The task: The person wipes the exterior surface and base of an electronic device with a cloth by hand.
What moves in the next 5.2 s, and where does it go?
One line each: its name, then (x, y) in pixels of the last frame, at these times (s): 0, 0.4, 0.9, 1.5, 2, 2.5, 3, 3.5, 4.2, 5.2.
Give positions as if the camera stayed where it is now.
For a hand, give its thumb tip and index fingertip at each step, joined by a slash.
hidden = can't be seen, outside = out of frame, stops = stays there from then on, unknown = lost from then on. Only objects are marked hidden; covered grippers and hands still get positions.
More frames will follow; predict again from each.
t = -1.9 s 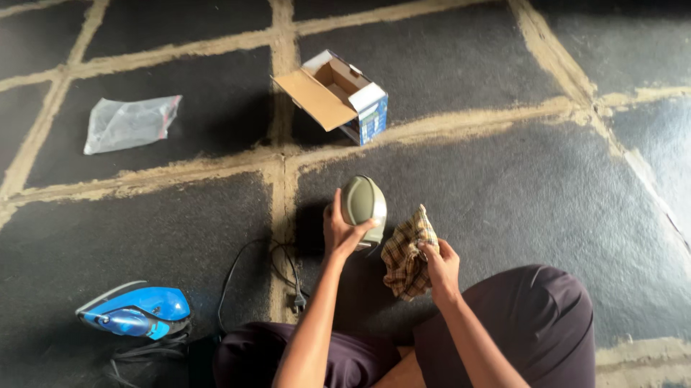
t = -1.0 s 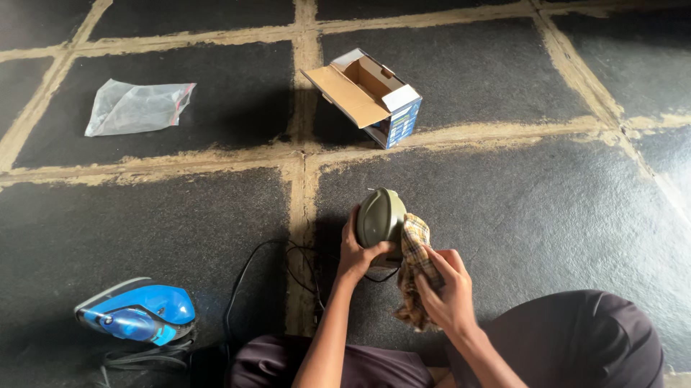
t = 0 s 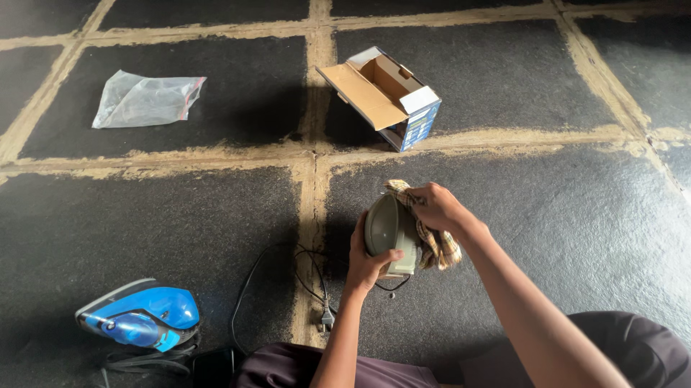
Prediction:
beige checked cloth: (430, 232) (420, 229) (416, 251) (428, 267) (436, 287) (414, 284) (423, 260) (423, 254) (419, 244) (420, 279)
right hand: (421, 205)/(409, 197) (420, 218)/(410, 202) (415, 265)/(412, 250) (419, 281)/(414, 263) (454, 257)/(446, 254) (413, 287)/(414, 267) (423, 265)/(423, 246) (414, 221)/(405, 210) (414, 224)/(403, 212) (410, 293)/(406, 268)

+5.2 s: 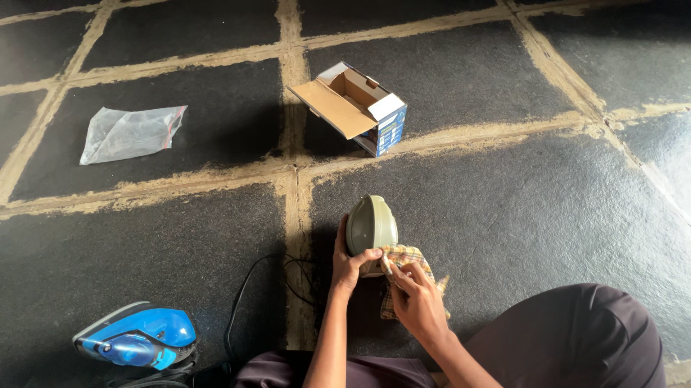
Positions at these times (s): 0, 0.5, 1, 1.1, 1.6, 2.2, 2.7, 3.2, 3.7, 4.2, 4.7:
grey-green round electronic device: (371, 231) (373, 230) (372, 231) (372, 231) (372, 231) (370, 231) (373, 235) (371, 232) (370, 230) (383, 235) (402, 243)
beige checked cloth: (404, 272) (398, 278) (396, 279) (399, 278) (395, 275) (397, 252) (414, 230) (424, 230) (419, 227) (427, 271) (448, 306)
left hand: (375, 253)/(347, 214) (378, 251)/(347, 214) (376, 254)/(346, 215) (377, 255)/(349, 215) (377, 252)/(348, 214) (380, 254)/(350, 216) (381, 255)/(349, 215) (380, 252)/(347, 214) (380, 251)/(347, 214) (396, 259)/(358, 213) (415, 273)/(377, 216)
right hand: (396, 286)/(389, 263) (405, 279)/(402, 263) (401, 281)/(397, 262) (392, 282)/(386, 266) (393, 277)/(390, 256) (402, 252)/(396, 230) (395, 200)/(381, 198) (399, 210)/(389, 209) (402, 250)/(390, 234) (403, 293)/(393, 277) (443, 295)/(434, 283)

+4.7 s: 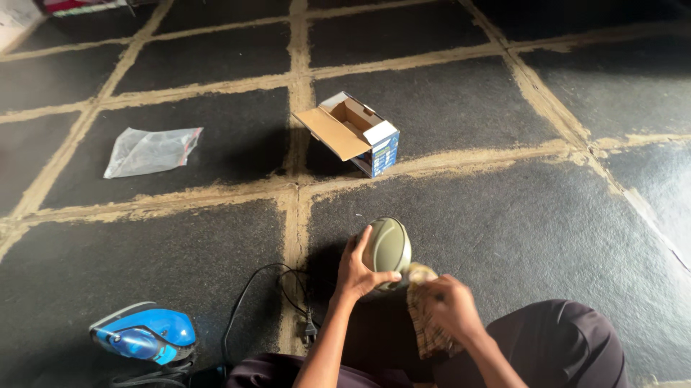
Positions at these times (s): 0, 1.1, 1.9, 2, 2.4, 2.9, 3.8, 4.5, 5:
grey-green round electronic device: (387, 250) (397, 257) (390, 265) (388, 266) (390, 261) (382, 262) (376, 266) (375, 263) (372, 263)
beige checked cloth: (428, 310) (459, 277) (463, 279) (464, 278) (458, 279) (430, 284) (405, 248) (383, 226) (402, 247)
left hand: (397, 278)/(366, 225) (417, 287)/(401, 227) (393, 307)/(411, 251) (382, 308)/(410, 260) (421, 271)/(370, 237) (403, 281)/(364, 229) (401, 282)/(364, 232) (400, 281)/(360, 229) (397, 281)/(357, 230)
right hand: (423, 300)/(416, 289) (486, 260)/(487, 253) (489, 262)/(490, 253) (488, 262)/(490, 253) (483, 263)/(485, 253) (446, 270)/(449, 258) (397, 235)/(396, 225) (373, 222)/(369, 217) (397, 236)/(391, 233)

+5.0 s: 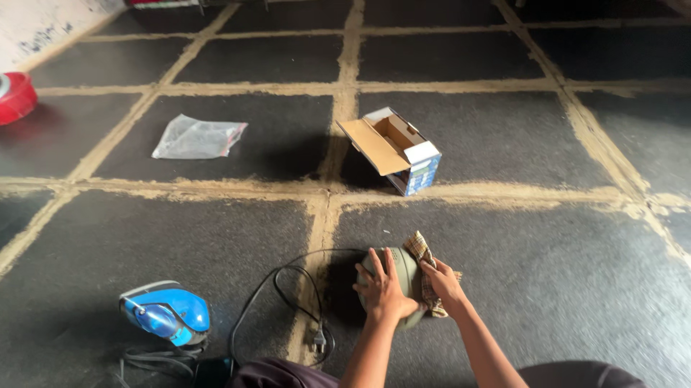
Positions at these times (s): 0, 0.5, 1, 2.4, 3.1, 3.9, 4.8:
grey-green round electronic device: (394, 286) (396, 287) (394, 285) (375, 281) (368, 285) (363, 285) (361, 283)
beige checked cloth: (428, 275) (435, 314) (432, 291) (439, 302) (421, 327) (408, 295) (404, 303)
left hand: (419, 310)/(383, 249) (411, 310)/(376, 249) (416, 310)/(377, 248) (389, 284)/(339, 256) (377, 298)/(343, 253) stops
right hand: (424, 262)/(417, 259) (433, 292)/(432, 292) (431, 272)/(425, 271) (448, 287)/(450, 277) (424, 303)/(427, 282) (393, 260)/(376, 249) (389, 267)/(370, 253)

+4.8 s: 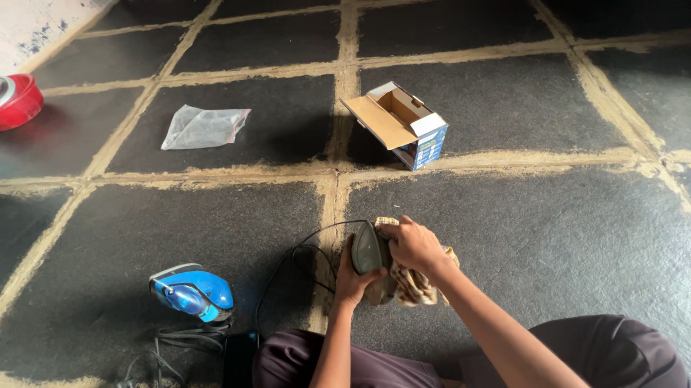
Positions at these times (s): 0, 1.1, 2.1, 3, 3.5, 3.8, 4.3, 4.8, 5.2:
beige checked cloth: (415, 275) (405, 306) (403, 307) (399, 319) (408, 279) (410, 275) (409, 299) (406, 322) (422, 294)
right hand: (399, 241)/(379, 229) (402, 292)/(388, 261) (398, 304)/(390, 278) (400, 313)/(389, 285) (402, 245)/(386, 234) (403, 241)/(388, 229) (411, 277)/(397, 253) (408, 307)/(396, 284) (432, 275)/(430, 254)

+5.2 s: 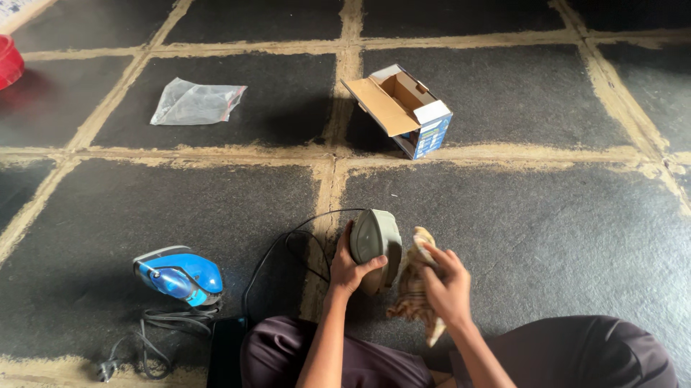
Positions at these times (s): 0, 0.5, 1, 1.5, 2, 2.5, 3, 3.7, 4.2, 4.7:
beige checked cloth: (416, 286) (421, 282) (395, 297) (394, 301) (421, 258) (435, 273) (406, 313) (421, 292) (394, 324) (398, 340)
left hand: (385, 261)/(348, 222) (379, 259)/(345, 223) (381, 260)/(344, 223) (383, 261)/(357, 224) (350, 249)/(372, 240) (350, 257)/(390, 239) (336, 259)/(374, 239) (324, 264)/(360, 238) (319, 261)/(355, 238) (325, 265)/(358, 245)
right hand: (427, 267)/(426, 246) (441, 269)/(435, 257) (405, 284)/(405, 260) (403, 287)/(400, 265) (405, 299)/(394, 260) (433, 306)/(420, 267) (409, 338)/(393, 295) (418, 320)/(406, 287) (391, 334)/(385, 301) (409, 307)/(402, 291)

